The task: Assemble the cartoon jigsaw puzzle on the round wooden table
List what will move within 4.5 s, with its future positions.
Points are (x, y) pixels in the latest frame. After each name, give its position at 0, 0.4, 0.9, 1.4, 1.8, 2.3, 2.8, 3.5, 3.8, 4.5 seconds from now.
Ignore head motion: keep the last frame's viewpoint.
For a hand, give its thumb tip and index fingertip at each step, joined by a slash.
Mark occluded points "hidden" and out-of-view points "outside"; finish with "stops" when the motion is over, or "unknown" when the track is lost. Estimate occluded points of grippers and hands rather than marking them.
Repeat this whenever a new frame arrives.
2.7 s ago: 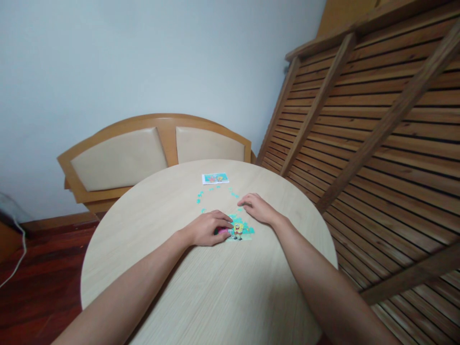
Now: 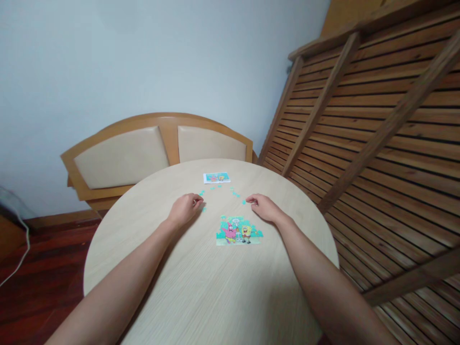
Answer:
small turquoise puzzle piece: (244, 202) (245, 203) (229, 210) (222, 216) (221, 216) (219, 211) (219, 209) (219, 209) (219, 212) (222, 217)
left hand: (201, 202)/(203, 203) (206, 210)/(207, 208) (205, 212)/(203, 212) (203, 214)/(203, 213) (204, 214)/(205, 212) (215, 210)/(217, 209) (219, 209)/(219, 209) (220, 211)/(219, 211) (219, 211)/(218, 212) (222, 217)/(224, 218)
right hand: (254, 206)/(246, 202) (249, 206)/(243, 203) (231, 214)/(227, 211) (224, 218)/(223, 216) (224, 217)/(222, 215) (220, 212)/(219, 210) (220, 210)/(219, 209) (220, 211)/(219, 210) (220, 212)/(219, 210) (229, 226)/(225, 215)

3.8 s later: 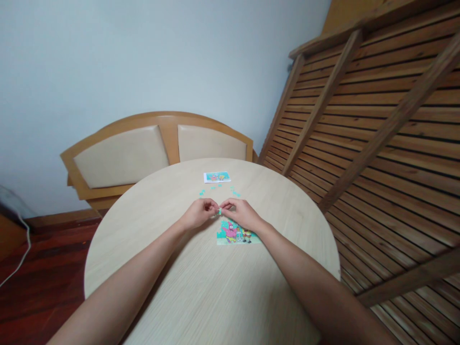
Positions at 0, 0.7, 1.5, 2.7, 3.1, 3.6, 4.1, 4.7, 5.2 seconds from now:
small turquoise puzzle piece: hidden hidden hidden hidden hidden (223, 190) (236, 206) stops
left hand: (220, 211)/(219, 212) (223, 216)/(224, 217) (221, 217)/(223, 219) (209, 209)/(209, 202) (209, 209)/(208, 203) (208, 208)/(208, 202) (216, 214)/(217, 205) (218, 217)/(219, 207) (218, 218)/(219, 207)
right hand: (221, 211)/(219, 210) (230, 226)/(226, 214) (229, 226)/(225, 217) (243, 205)/(240, 201) (245, 197)/(243, 196) (221, 195)/(221, 192) (236, 211)/(234, 210) stops

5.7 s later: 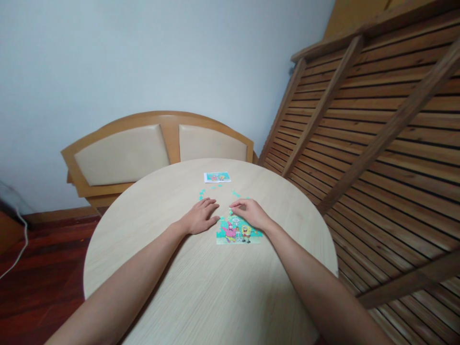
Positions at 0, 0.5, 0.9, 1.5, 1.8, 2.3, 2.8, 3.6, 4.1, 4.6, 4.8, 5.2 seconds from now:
small turquoise puzzle piece: (231, 210) (227, 213) (225, 215) (225, 216) (226, 216) (226, 216) (226, 218) (226, 218) (226, 218) hidden hidden hidden
small turquoise puzzle piece: hidden (235, 193) (235, 193) (235, 193) (235, 193) (235, 193) (235, 193) (235, 195) (245, 209) stops
right hand: (231, 209)/(229, 208) (227, 213)/(225, 211) (226, 215)/(223, 213) (227, 216)/(224, 215) (227, 216)/(225, 215) (227, 216)/(226, 215) (246, 205)/(245, 198) (236, 201)/(232, 194) (247, 210)/(242, 209) (247, 212)/(244, 209) stops

